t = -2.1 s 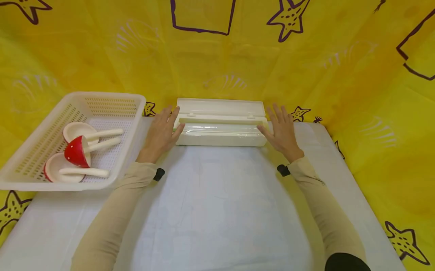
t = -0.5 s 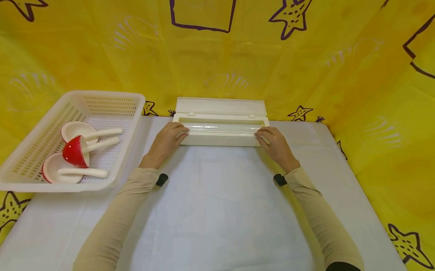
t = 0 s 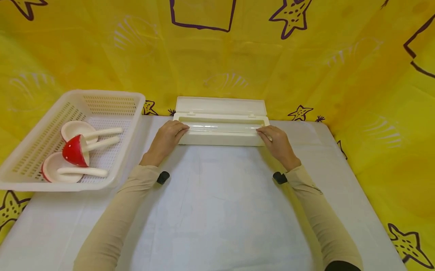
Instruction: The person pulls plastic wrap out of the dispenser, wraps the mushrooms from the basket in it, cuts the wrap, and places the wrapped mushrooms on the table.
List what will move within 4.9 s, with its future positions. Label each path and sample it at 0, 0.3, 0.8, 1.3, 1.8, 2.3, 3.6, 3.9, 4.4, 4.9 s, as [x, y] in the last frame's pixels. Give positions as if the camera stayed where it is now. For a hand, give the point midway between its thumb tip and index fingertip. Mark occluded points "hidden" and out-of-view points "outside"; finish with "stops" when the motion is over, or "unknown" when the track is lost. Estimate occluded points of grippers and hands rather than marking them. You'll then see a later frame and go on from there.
clear plastic wrap sheet: [222, 130] [222, 130] [223, 129] [223, 127] [224, 127] [224, 125] [225, 123] stops
left hand: [184, 130] [185, 128] [184, 124] [184, 122] [184, 120] [184, 118] [184, 113] [184, 112] [183, 109] [183, 108]
right hand: [256, 133] [257, 132] [258, 128] [259, 126] [260, 124] [261, 122] [264, 117] [265, 116] [268, 113] [269, 112]

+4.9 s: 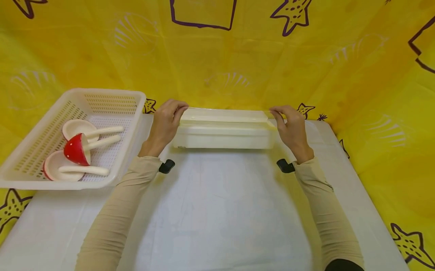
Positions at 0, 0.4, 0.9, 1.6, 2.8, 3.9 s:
clear plastic wrap sheet: [226, 119] [227, 119] [227, 120] [229, 116] [231, 109] [231, 103]
white plastic wrap dispenser: [222, 129] [222, 130] [222, 135] [223, 136] [223, 138] [223, 145]
left hand: [184, 107] [184, 106] [184, 105] [182, 97] [177, 79] [174, 64]
right hand: [270, 110] [270, 109] [271, 108] [276, 100] [289, 85] [296, 73]

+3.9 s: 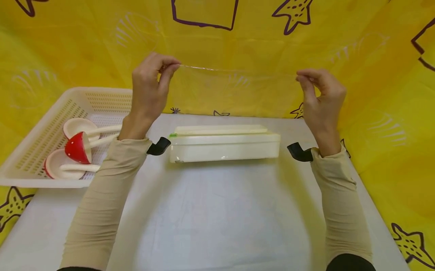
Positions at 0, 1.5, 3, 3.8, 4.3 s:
clear plastic wrap sheet: [232, 102] [237, 162] [229, 200] [228, 206] [228, 207]
left hand: [175, 63] [172, 169] [176, 254] [177, 261] [174, 264]
right hand: [298, 72] [318, 159] [285, 229] [278, 235] [277, 235]

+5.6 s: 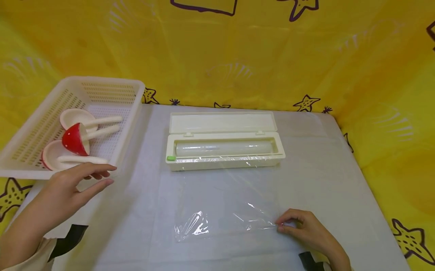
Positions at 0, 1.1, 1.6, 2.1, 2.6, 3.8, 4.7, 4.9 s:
red-capped toy mushroom: [67, 158] [67, 158] [67, 158] [69, 160] hidden [56, 138] [117, 147] [135, 153]
left hand: [108, 181] [61, 152] [50, 149] [49, 150] unknown

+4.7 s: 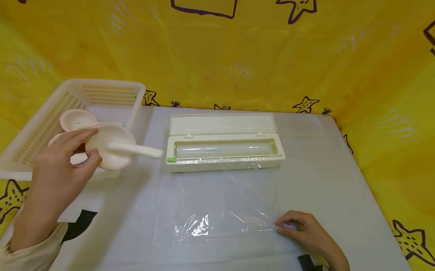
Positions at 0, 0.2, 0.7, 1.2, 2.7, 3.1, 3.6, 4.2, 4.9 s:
red-capped toy mushroom: [118, 148] [136, 154] [175, 168] [207, 186] [223, 192] [222, 193] [222, 193] [222, 193] [220, 186]
clear plastic wrap sheet: [226, 203] [226, 203] [225, 203] [226, 203] [228, 200] [228, 200] [227, 201] [227, 198] [226, 189]
left hand: [88, 140] [109, 146] [154, 162] [191, 180] [209, 197] [191, 211] [171, 234] [168, 226] [167, 203]
right hand: [276, 231] [277, 231] [276, 230] [276, 230] [273, 230] [273, 230] [274, 231] [275, 229] [277, 215]

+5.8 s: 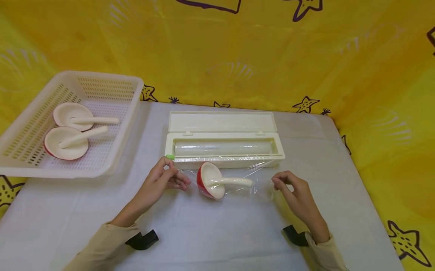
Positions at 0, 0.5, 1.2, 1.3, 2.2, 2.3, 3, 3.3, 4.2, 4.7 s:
red-capped toy mushroom: [217, 181] [217, 183] [219, 183] [220, 183] [222, 185] [223, 183] [228, 172] [230, 169] [228, 167] [226, 159]
clear plastic wrap sheet: [226, 180] [224, 180] [224, 180] [224, 180] [227, 180] [228, 179] [231, 170] [233, 168] [231, 166] [230, 162]
left hand: [172, 171] [185, 171] [199, 178] [200, 181] [204, 182] [207, 183] [218, 175] [219, 173] [218, 171] [219, 162]
right hand: [273, 183] [255, 175] [239, 189] [237, 193] [248, 194] [249, 192] [252, 183] [252, 179] [248, 177] [250, 169]

